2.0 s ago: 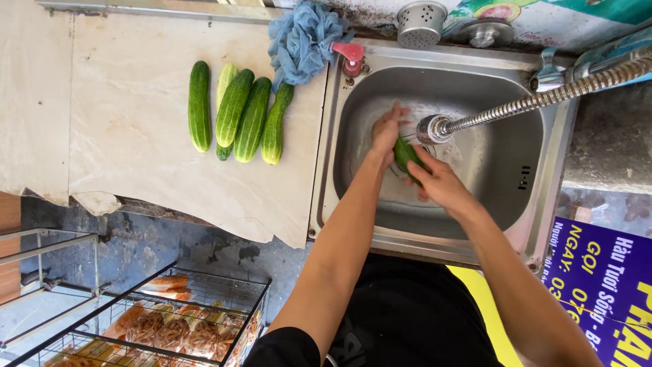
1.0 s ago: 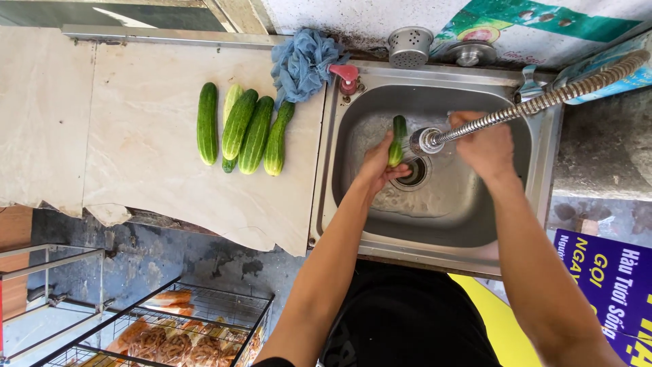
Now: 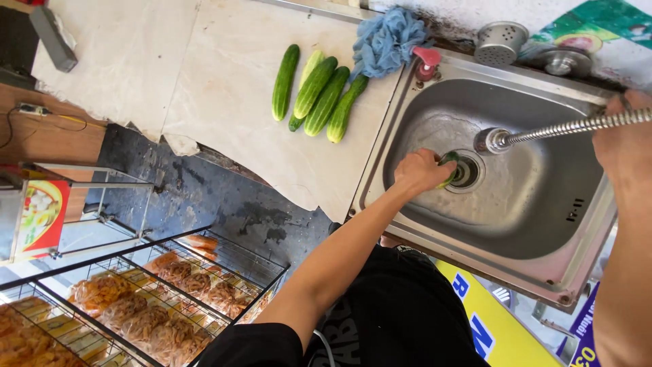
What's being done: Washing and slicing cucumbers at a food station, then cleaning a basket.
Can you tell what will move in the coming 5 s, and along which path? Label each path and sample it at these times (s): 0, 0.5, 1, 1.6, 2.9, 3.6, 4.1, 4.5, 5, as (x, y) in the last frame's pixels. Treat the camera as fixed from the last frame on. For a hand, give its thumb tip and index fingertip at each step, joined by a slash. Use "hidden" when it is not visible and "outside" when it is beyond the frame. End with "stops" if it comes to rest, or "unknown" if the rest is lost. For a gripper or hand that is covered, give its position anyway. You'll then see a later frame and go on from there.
bunch of cucumbers: (318, 94) (318, 94) (316, 95) (305, 92) (179, 80) (174, 67) (217, 63) (157, 64) outside
dark green cucumber: (446, 168) (421, 161) (248, 74) (250, 78) (129, 85) (128, 78) (176, 78) (121, 85) outside
metal tap handle: (632, 105) (605, 119) (605, 119) (605, 119) (605, 119) (605, 119) (605, 119) hidden hidden
left hand: (457, 165)/(436, 165) (427, 182)/(420, 158) (262, 71)/(267, 75) (269, 81)/(290, 75) (123, 67)/(167, 53) (110, 52)/(169, 33) (157, 47)/(221, 29) (99, 53)/(156, 30) outside
right hand: (596, 102)/(611, 101) (474, 186)/(485, 173) (303, 88)/(343, 84) (285, 99)/(327, 75) (185, 74)/(201, 56) (414, 148)/(427, 154) (485, 188)/(467, 182) (248, 93)/(262, 63) outside

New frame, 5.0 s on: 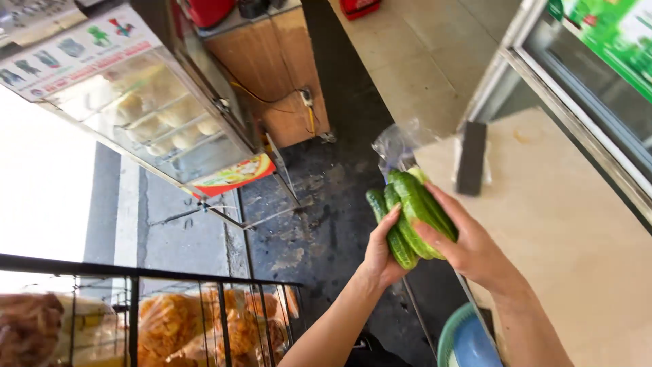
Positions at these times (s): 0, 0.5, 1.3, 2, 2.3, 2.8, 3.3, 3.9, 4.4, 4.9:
bunch of cucumbers: (413, 217) (310, 95) outside outside outside outside stops
dark green cucumber: (390, 229) (293, 100) outside outside outside outside outside stops
left hand: (396, 211)/(416, 201) (291, 71)/(304, 72) outside outside outside outside outside outside outside outside
right hand: (422, 227)/(430, 185) (307, 63)/(305, 65) outside outside outside outside outside outside outside outside

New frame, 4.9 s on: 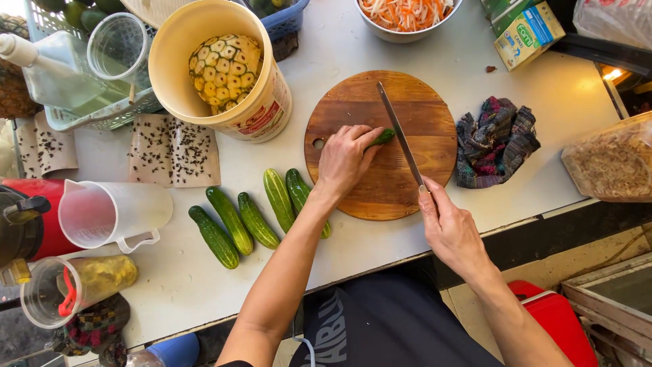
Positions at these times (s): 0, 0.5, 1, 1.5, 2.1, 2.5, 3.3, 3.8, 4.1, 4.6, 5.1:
long green cucumber: (365, 144) (365, 141) (364, 140) (370, 154) (373, 157) (372, 158) (370, 138) (377, 158) stops
knife with wooden handle: (411, 161) (404, 161) (404, 166) (419, 169) (414, 168) (414, 175) (403, 161) (393, 168) (404, 167) (401, 184) (395, 184)
left hand: (377, 150)/(380, 127) (377, 146)/(380, 128) (370, 145)/(371, 120) (368, 150)/(348, 144) (375, 157)/(367, 154) (375, 159)/(367, 153) (380, 151)/(367, 129) (373, 170)/(363, 147) stops
right hand: (421, 195)/(425, 177) (416, 199)/(419, 181) (418, 195)/(419, 181) (428, 204)/(430, 187) (425, 209)/(429, 187) (427, 214)/(429, 196) (419, 205)/(420, 185) (410, 216)/(412, 191) (417, 224)/(419, 194) (419, 242)/(421, 211) (415, 236)/(417, 209)

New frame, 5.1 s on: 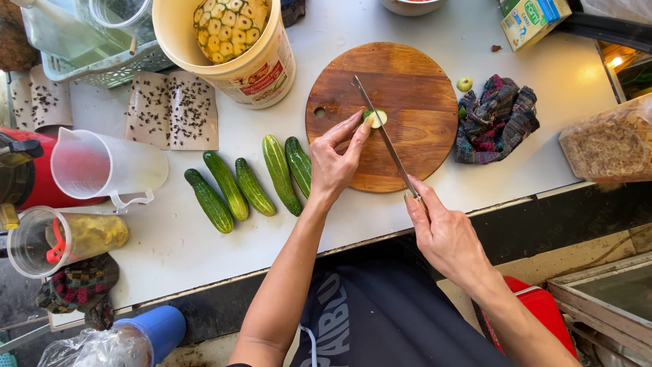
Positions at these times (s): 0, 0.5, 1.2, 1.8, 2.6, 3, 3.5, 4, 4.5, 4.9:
long green cucumber: (375, 119) (374, 120) (351, 106) (399, 92) stops
short green cucumber: (255, 187) (255, 187) (255, 187) (255, 187) (307, 139) (372, 126) (371, 126) (371, 127) (364, 130) (365, 128)
knife with wooden handle: (392, 153) (389, 154) (404, 135) (377, 146) (403, 134) stops
left hand: (369, 128)/(363, 111) (368, 129)/(361, 111) (349, 102)/(346, 96) (312, 137)/(305, 127) (310, 154)/(299, 127) (377, 137)/(371, 112) (375, 135)/(374, 111) (375, 136)/(374, 106) (361, 131)/(349, 118) (366, 136)/(354, 120)
right hand: (409, 200)/(413, 175) (407, 195)/(409, 176) (414, 159)/(410, 152) (391, 181)/(390, 164) (410, 165)/(415, 150) (412, 170)/(415, 159) (413, 172)/(416, 157) (413, 167)/(415, 159) (418, 175)/(421, 163) (413, 174)/(417, 160)

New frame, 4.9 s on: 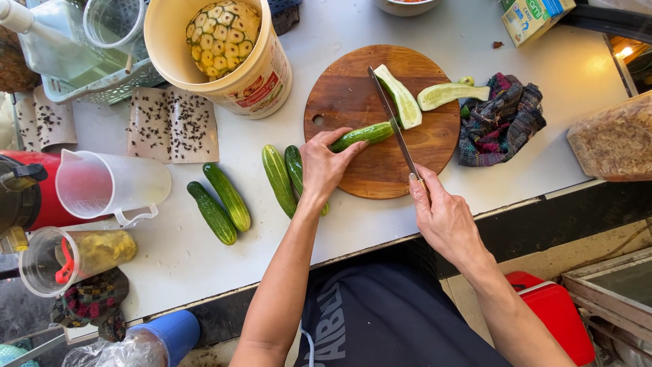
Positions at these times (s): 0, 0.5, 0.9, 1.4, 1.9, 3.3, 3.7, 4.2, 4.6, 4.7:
short green cucumber: (364, 136) (363, 137) (360, 118) (371, 113) (371, 112) (369, 110) (370, 111) (366, 117) stops
knife with wooden handle: (401, 143) (397, 140) (403, 138) (395, 137) (391, 132) (380, 142) (378, 141) (396, 122) (441, 89) (433, 87)
left hand: (365, 145)/(352, 128) (365, 146)/(351, 129) (369, 125)/(360, 104) (367, 126)/(359, 104) (367, 126)/(359, 104) (363, 123)/(356, 104) (344, 115)/(343, 99) (366, 115)/(352, 92) (459, 108)/(452, 66) (472, 93)/(476, 56)
right hand: (414, 183)/(418, 167) (409, 177)/(413, 166) (416, 182)/(419, 164) (407, 183)/(411, 161) (405, 184)/(408, 159) (397, 184)/(402, 166) (395, 176)/(397, 163) (406, 174)/(430, 128) (449, 150)/(480, 90) (437, 149)/(480, 88)

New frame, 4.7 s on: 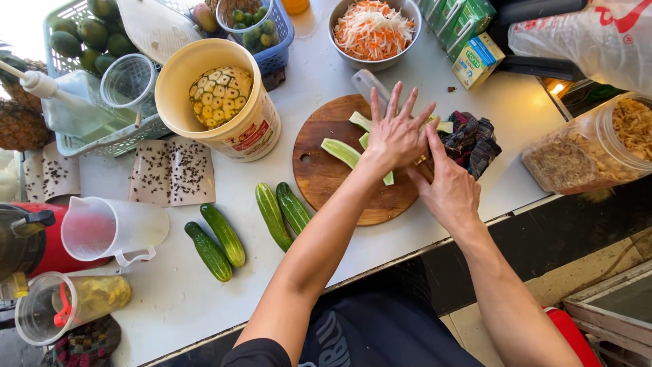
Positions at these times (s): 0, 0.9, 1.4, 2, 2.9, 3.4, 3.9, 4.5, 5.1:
knife with wooden handle: (399, 124) (460, 141) (460, 141) hidden hidden hidden hidden hidden hidden
left hand: (430, 126)/(430, 98) (405, 169)/(407, 168) outside outside outside outside outside outside outside
right hand: (407, 174)/(434, 122) (502, 183)/(497, 172) outside outside outside outside outside outside outside

